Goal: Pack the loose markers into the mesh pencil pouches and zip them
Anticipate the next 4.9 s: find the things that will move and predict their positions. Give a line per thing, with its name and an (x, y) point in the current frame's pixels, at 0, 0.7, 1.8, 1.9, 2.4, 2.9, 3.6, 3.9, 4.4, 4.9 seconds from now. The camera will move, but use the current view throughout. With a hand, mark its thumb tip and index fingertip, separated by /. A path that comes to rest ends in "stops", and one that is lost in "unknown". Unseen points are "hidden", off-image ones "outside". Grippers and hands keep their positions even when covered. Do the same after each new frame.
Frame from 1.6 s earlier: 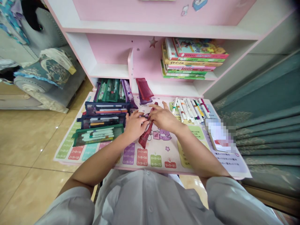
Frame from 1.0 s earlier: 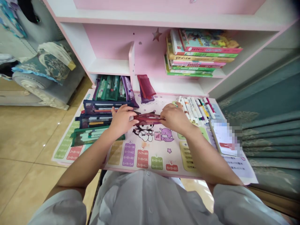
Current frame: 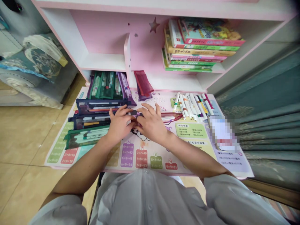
red mesh pouch filled with markers: (159, 119) (162, 118) (161, 118) (161, 118) (161, 118) (161, 118) (154, 119) stops
right hand: (136, 123)/(136, 123) (136, 123)/(137, 125) (140, 120)/(140, 125) (140, 120)/(140, 125) (141, 120)/(141, 125) (142, 119)/(142, 125) (144, 118)/(144, 124) (145, 118)/(145, 124) (149, 117)/(149, 124) (151, 116)/(151, 122)

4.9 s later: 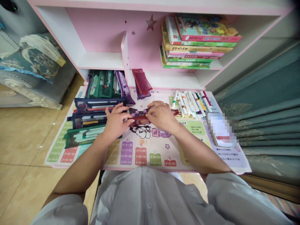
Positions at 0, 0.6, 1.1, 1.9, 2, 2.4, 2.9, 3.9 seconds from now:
right hand: (149, 114)/(149, 120) (151, 113)/(152, 119) (154, 113)/(155, 119) (156, 113)/(158, 118) (157, 113)/(158, 118) (158, 112)/(158, 117) (160, 112)/(159, 117) (165, 112)/(165, 116)

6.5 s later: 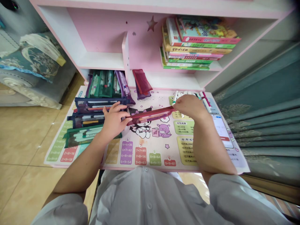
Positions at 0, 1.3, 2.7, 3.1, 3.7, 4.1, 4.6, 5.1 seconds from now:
red mesh pouch filled with markers: (151, 116) (151, 115) (104, 92) stops
left hand: (129, 118)/(130, 119) (130, 119)/(130, 121) (81, 84)/(79, 90) (87, 82)/(83, 90) (84, 80)/(81, 86) (98, 91)/(96, 91) (130, 107)/(130, 107) (128, 111)/(128, 111)
right hand: (179, 108)/(180, 110) (177, 103)/(178, 107) (125, 83)/(132, 89) (124, 83)/(127, 90) (121, 84)/(128, 90) (142, 84)/(145, 83) (137, 92)/(143, 89) (147, 87)/(145, 88)

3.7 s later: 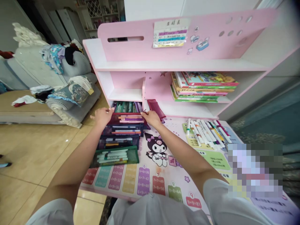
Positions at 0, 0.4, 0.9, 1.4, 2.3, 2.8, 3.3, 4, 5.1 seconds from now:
empty red mesh pouch: (156, 108) (156, 108) (155, 109) (156, 106) (172, 152) (167, 149) (165, 149) (166, 148) (167, 147)
left hand: (113, 108)/(109, 112) (124, 118)/(122, 118) (149, 133)/(149, 133) (146, 136)/(146, 136) (165, 149)/(166, 152) (166, 145)/(166, 148) (188, 154)/(184, 149) (192, 149)/(188, 151) (184, 147)/(182, 151)
right hand: (140, 112)/(145, 117) (158, 112)/(160, 112) (153, 118)/(158, 116) (162, 115)/(160, 115) (190, 153)/(187, 154) (190, 153)/(191, 154) (189, 153)/(189, 153) (190, 151)/(189, 152) (190, 151)/(192, 152)

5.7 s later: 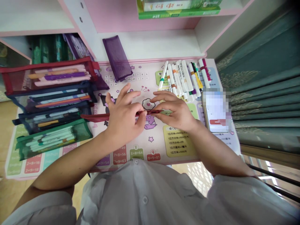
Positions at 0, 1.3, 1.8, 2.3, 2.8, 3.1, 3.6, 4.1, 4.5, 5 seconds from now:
empty red mesh pouch: (120, 116) (123, 115) (124, 114) (124, 114) (125, 113) stops
left hand: (143, 112)/(142, 117) (138, 111)/(136, 117) (134, 109)/(132, 116) (131, 110)/(131, 116) (130, 110)/(130, 115) (129, 110)/(129, 116) (125, 111)/(124, 117) (123, 110)/(122, 117) (122, 111)/(121, 115) (119, 110)/(120, 115)
right hand: (153, 113)/(153, 115) (155, 111)/(156, 112) (156, 110)/(157, 112) (156, 110)/(157, 111) (157, 110)/(158, 111) (156, 110)/(158, 111) (157, 109)/(158, 111) stops

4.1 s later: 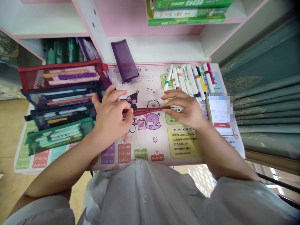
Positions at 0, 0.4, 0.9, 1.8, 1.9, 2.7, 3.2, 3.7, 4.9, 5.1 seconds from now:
left hand: (130, 110)/(129, 116) (129, 110)/(128, 115) (127, 109)/(127, 114) (122, 110)/(122, 115) (121, 110)/(121, 115) (118, 110)/(118, 115) (117, 109)/(115, 115) (114, 108)/(113, 113) (107, 107)/(104, 112) (105, 107)/(103, 110)

